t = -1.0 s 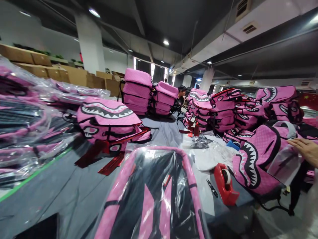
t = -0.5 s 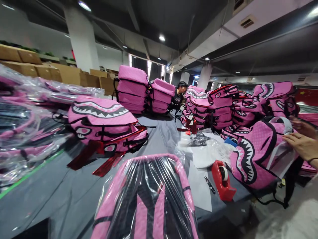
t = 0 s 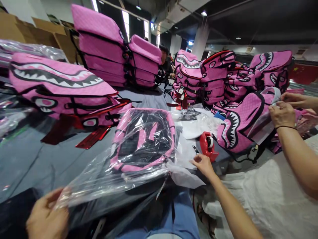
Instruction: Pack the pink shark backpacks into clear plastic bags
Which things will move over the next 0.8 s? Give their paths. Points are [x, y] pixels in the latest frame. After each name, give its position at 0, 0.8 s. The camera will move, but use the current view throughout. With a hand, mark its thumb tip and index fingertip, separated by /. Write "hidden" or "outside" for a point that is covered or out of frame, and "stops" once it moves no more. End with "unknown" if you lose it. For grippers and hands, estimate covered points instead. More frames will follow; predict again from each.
left hand: [79, 191]/[89, 191] [180, 181]/[186, 179]
right hand: [189, 161]/[191, 163] [188, 174]/[185, 172]

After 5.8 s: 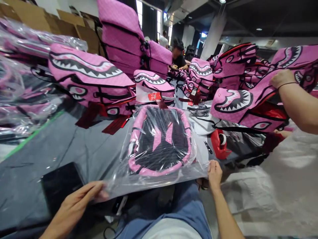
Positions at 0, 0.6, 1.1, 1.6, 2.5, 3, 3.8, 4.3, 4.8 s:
clear plastic bag: [158, 153] [158, 149] [160, 150] [159, 149] [156, 149] [157, 146] stops
left hand: [101, 183]/[106, 185] [159, 176]/[153, 176] [154, 174]/[154, 176] [156, 168]/[153, 175] [159, 167]/[151, 177] [156, 168]/[153, 172] [159, 168]/[153, 176] [159, 166]/[154, 175] [157, 170]/[154, 172]
right hand: [213, 161]/[209, 167] [212, 159]/[208, 162] [213, 160]/[211, 163] [212, 158]/[209, 162] [208, 157]/[209, 164] [232, 148]/[231, 153] [226, 152]/[229, 162] [170, 167]/[173, 161] [176, 187]/[167, 172]

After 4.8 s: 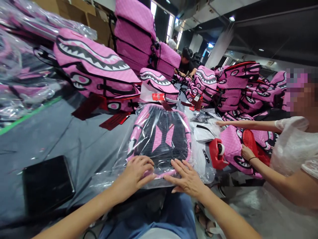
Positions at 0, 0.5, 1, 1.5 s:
clear plastic bag: [159, 149] [164, 148] stops
left hand: [154, 174]/[151, 175] [134, 166]/[134, 168] stops
right hand: [171, 193]/[164, 177] [204, 165]/[200, 157] [225, 156]/[225, 160] [223, 164]/[226, 173]

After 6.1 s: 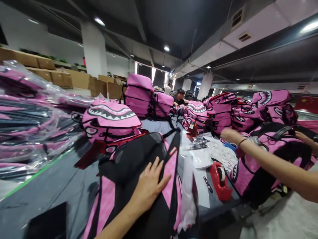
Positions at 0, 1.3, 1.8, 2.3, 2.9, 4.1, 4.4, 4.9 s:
pink shark backpack: [139, 189] [147, 186] [150, 185] [147, 183] [142, 182] [145, 185] [146, 183] [150, 183]
left hand: [169, 175]/[165, 162] [122, 150]/[119, 155] [124, 155]/[118, 159] unknown
right hand: [179, 227]/[176, 215] [134, 156]/[127, 153] outside [116, 160]/[117, 157] [105, 156]/[103, 156] [116, 154]/[119, 150] [138, 170]/[135, 167] [189, 158]/[189, 164]

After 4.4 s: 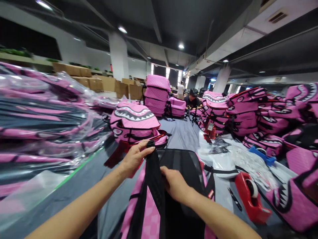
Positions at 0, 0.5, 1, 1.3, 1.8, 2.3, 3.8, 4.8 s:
pink shark backpack: [170, 196] [173, 192] [171, 183] [168, 184] [175, 190] [168, 193] [171, 199] [170, 190]
left hand: [155, 147]/[155, 146] [163, 154]/[161, 146] [201, 165]/[202, 169] [198, 163]/[200, 166] [195, 161]/[193, 167] unknown
right hand: [161, 178]/[157, 174] [213, 167]/[214, 174] [204, 156]/[205, 158] [206, 169]/[208, 169] [203, 146]/[202, 146] [177, 157]/[179, 147] [166, 156]/[165, 154] [185, 154]/[184, 150]

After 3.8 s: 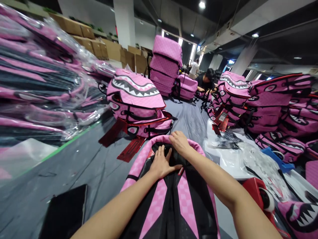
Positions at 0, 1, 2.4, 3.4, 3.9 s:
pink shark backpack: [170, 193] [169, 181] [165, 186] [171, 191] [172, 174]
left hand: [182, 165]/[170, 148] [181, 157]/[180, 146] [172, 184]/[178, 173] [184, 185]/[187, 166] [179, 187]/[186, 168]
right hand: [169, 144]/[168, 141] [190, 144]/[190, 139] [166, 236]/[165, 231] [196, 162]/[193, 156] [213, 150]/[213, 151]

